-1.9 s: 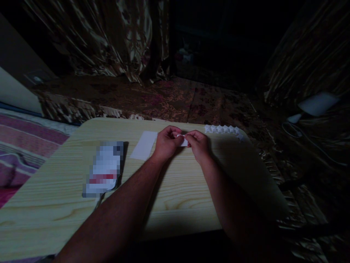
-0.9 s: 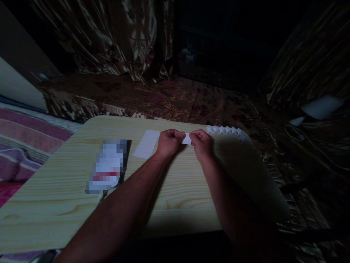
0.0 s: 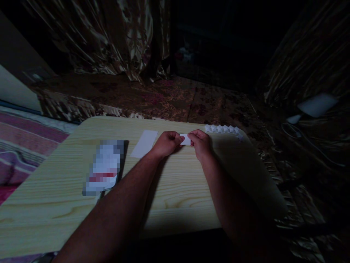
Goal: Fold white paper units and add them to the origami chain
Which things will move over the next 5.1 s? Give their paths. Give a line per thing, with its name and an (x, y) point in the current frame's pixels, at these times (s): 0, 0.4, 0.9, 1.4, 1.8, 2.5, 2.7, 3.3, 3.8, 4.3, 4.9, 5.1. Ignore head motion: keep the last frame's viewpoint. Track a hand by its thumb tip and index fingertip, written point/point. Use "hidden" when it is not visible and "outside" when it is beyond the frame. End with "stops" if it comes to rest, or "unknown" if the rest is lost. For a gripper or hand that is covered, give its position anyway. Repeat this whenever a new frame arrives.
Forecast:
small white folded paper: (185, 140) (185, 139) (185, 139) (185, 135) (180, 133) (184, 142) (183, 143) (180, 136) (181, 136) stops
left hand: (186, 139)/(181, 145) (186, 138)/(179, 146) (186, 137)/(179, 146) (185, 138)/(182, 142) (178, 133)/(176, 135) (182, 137)/(181, 139) (181, 139)/(180, 140) (178, 133)/(177, 134) (179, 132)/(179, 130) (179, 137)/(180, 131) stops
right hand: (189, 134)/(190, 136) (190, 133)/(191, 136) (189, 133)/(190, 136) (191, 132)/(191, 134) (185, 136)/(186, 137) (185, 136)/(185, 137) (184, 137)/(185, 138) (186, 133)/(185, 137) (186, 135)/(185, 134) (187, 136)/(188, 134) (187, 135)/(188, 134) (187, 136)/(185, 131)

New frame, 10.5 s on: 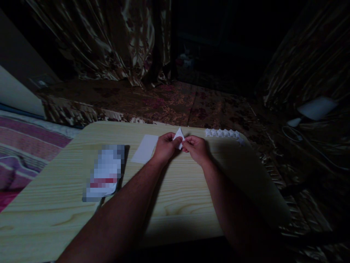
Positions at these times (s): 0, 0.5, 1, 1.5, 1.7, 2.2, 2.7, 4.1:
small white folded paper: (179, 137) (180, 138) (181, 141) (180, 145) (179, 146) (178, 148) (180, 144) (179, 145)
left hand: (182, 138)/(180, 141) (183, 139)/(179, 142) (183, 140)/(179, 143) (182, 139)/(178, 141) (181, 139)/(177, 140) (178, 138)/(175, 137) (175, 134)/(175, 137) (179, 138)/(177, 139)

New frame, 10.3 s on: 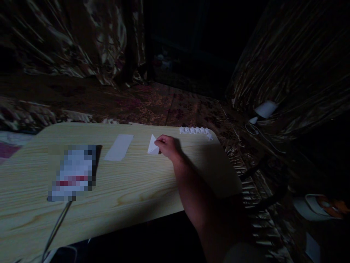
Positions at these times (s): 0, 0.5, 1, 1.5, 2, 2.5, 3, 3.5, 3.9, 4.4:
small white folded paper: (153, 146) (153, 142) (158, 146) (159, 146) (158, 145) (157, 143) (155, 136) stops
right hand: (156, 143)/(157, 143) (155, 138)/(157, 140) (157, 140)/(159, 140) (159, 138)/(161, 141) (161, 136)/(162, 140) (162, 135)/(163, 139) (161, 136)/(162, 137) stops

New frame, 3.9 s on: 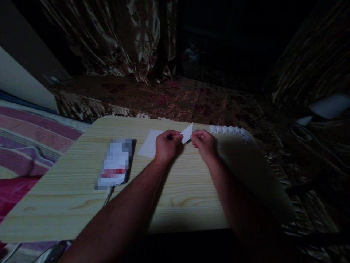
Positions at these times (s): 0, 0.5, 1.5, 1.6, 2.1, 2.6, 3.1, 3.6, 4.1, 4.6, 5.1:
right hand: (192, 135)/(194, 136) (191, 136)/(192, 136) (195, 134)/(194, 136) (195, 133)/(194, 136) (192, 135)/(192, 139) (191, 136)/(191, 139) (191, 137)/(191, 140) (189, 140)/(190, 143) stops

